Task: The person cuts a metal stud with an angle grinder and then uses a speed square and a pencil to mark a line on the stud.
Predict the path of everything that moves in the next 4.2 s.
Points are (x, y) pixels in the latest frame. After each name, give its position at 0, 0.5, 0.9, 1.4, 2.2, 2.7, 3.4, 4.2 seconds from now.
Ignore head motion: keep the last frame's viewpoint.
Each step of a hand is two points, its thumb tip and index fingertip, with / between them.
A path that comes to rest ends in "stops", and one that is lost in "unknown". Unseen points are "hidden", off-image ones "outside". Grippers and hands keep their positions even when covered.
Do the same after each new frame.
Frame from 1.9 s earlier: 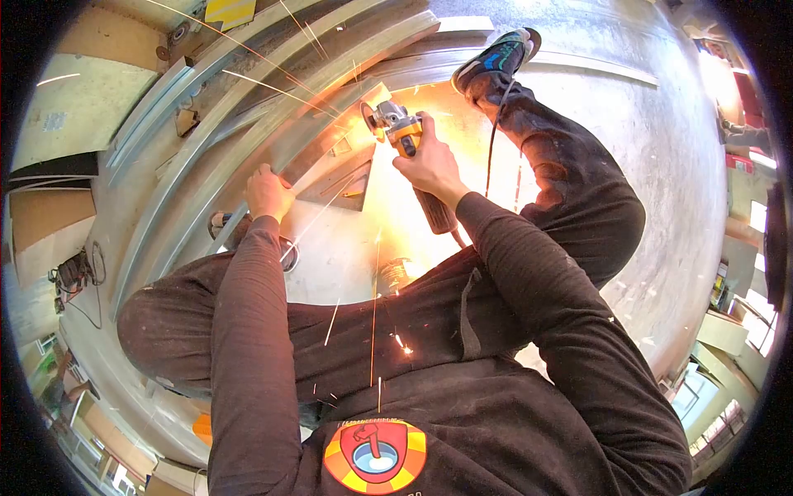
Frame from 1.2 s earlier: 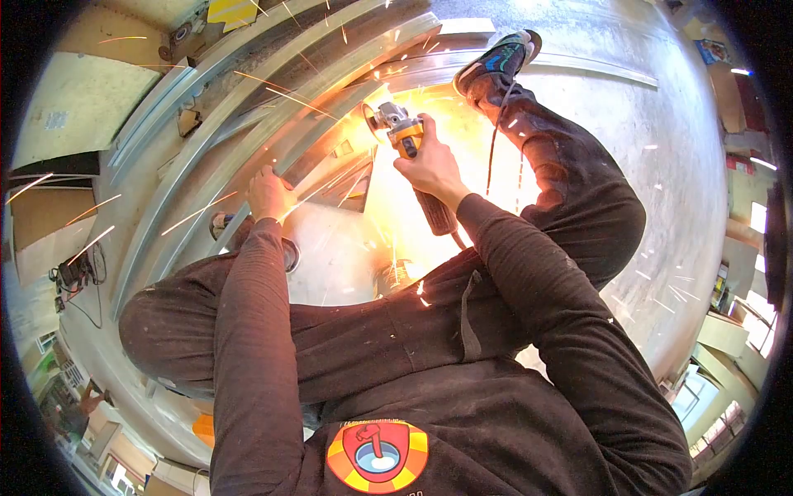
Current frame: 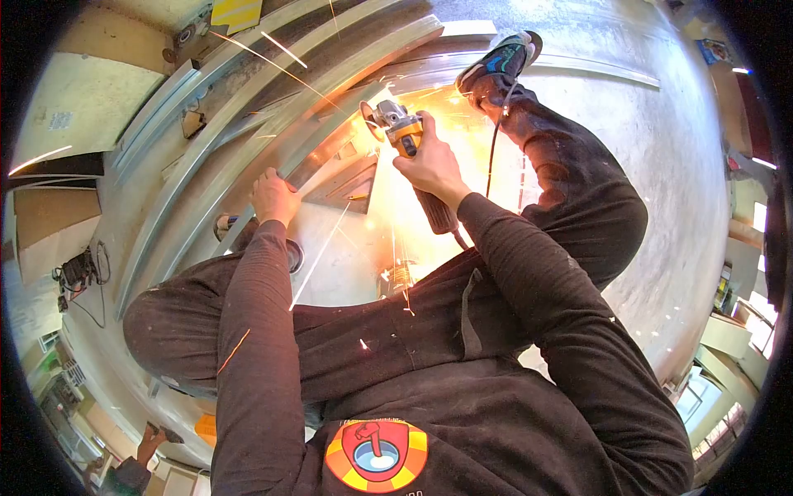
right hand: (402, 158)/(425, 115) (401, 156)/(424, 117) (400, 157)/(423, 118) (397, 154)/(420, 113) (397, 146)/(404, 133) (393, 151)/(400, 138) (388, 147)/(400, 132) (395, 140)/(409, 128)

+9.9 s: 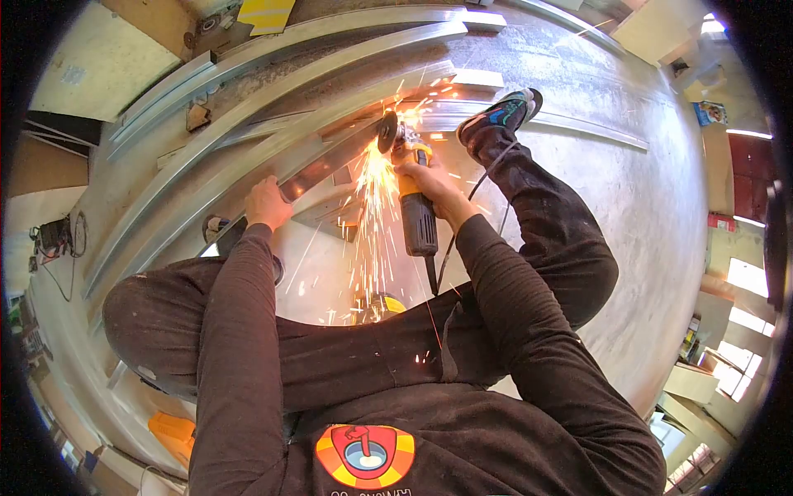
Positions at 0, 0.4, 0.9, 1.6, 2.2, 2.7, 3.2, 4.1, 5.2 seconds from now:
yellow and black angle grinder: (411, 185) (413, 182) (410, 183) (415, 180) (427, 194) (436, 190) (431, 175) (428, 175) (404, 177)
metal stud: (292, 187) (293, 187) (294, 188) (291, 184) (287, 177) (286, 175) (282, 193) (284, 199) (282, 201)
left hand: (281, 194)/(275, 185) (280, 194)/(275, 185) (280, 195)/(276, 185) (280, 195)/(275, 186) (279, 199)/(274, 173) (273, 192)/(270, 178) (261, 212)/(261, 198) (266, 216)/(265, 201) (268, 214)/(268, 202)
right hand: (397, 166)/(407, 157) (397, 166)/(410, 153) (398, 167)/(409, 156) (403, 163)/(420, 151) (412, 187)/(442, 153) (422, 185)/(446, 143) (434, 190)/(437, 141) (434, 189)/(432, 144) (411, 192)/(406, 141)

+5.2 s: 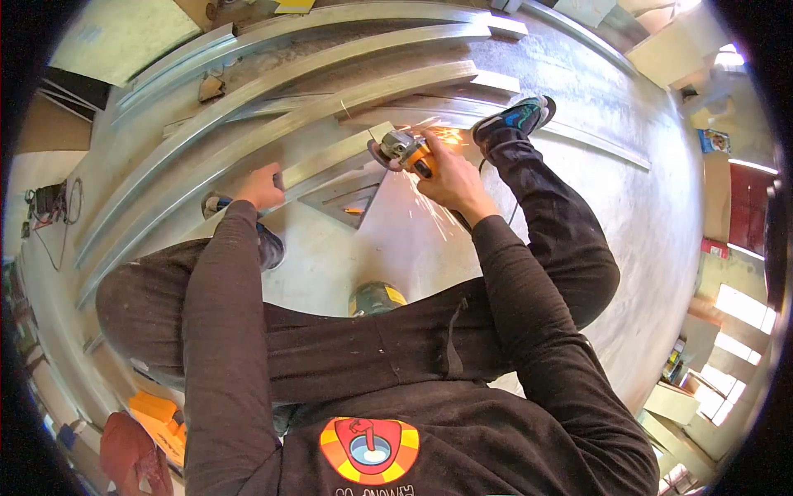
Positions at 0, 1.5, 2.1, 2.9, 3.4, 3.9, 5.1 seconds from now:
yellow and black angle grinder: (421, 167) (400, 195) (399, 195) (417, 190) (416, 171) (418, 166) (425, 160)
left hand: (277, 193)/(277, 180) (283, 184)/(275, 168) (284, 185)/(276, 168) (288, 186)/(285, 165) (288, 187)/(285, 163) (287, 188)/(283, 162) (287, 193)/(284, 170)
right hand: (427, 182)/(427, 132) (388, 192)/(422, 161) (388, 194)/(420, 159) (406, 186)/(440, 155) (416, 188)/(432, 142) (421, 182)/(434, 137) (426, 174)/(437, 130)

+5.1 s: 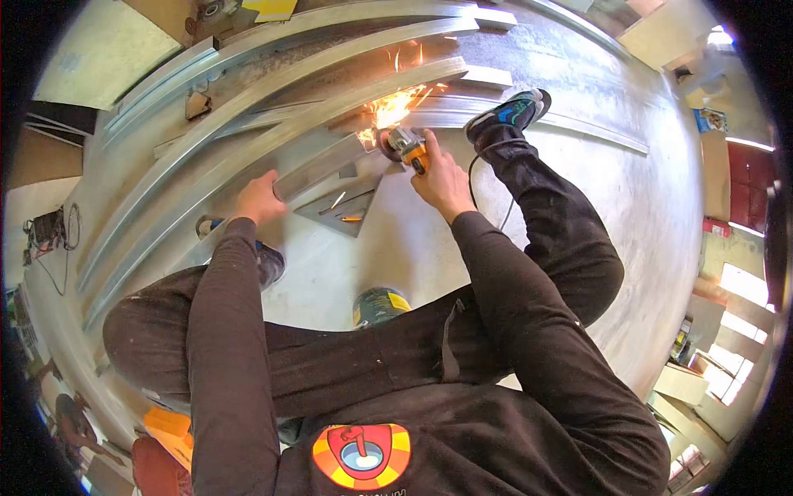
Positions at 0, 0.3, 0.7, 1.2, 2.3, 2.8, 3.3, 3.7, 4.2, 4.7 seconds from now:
yellow and black angle grinder: (419, 162) (419, 161) (418, 162) (419, 187) (409, 191) (407, 192) (402, 200) (412, 198) (384, 202) (373, 196)
metal stud: (289, 187) (288, 188) (288, 186) (302, 172) (301, 176) (300, 176) (299, 174) (298, 165) stops
left hand: (282, 206)/(277, 182) (281, 207)/(274, 184) (283, 207)/(277, 179) (300, 190)/(279, 167) (287, 186)/(282, 165) stops
right hand: (420, 178)/(429, 131) (420, 176)/(429, 130) (420, 179)/(431, 134) (409, 167)/(424, 154) (399, 171)/(402, 165) (395, 175)/(399, 167) (392, 183)/(396, 177) (396, 187)/(421, 167) (374, 195)/(415, 169) (362, 186)/(404, 161)

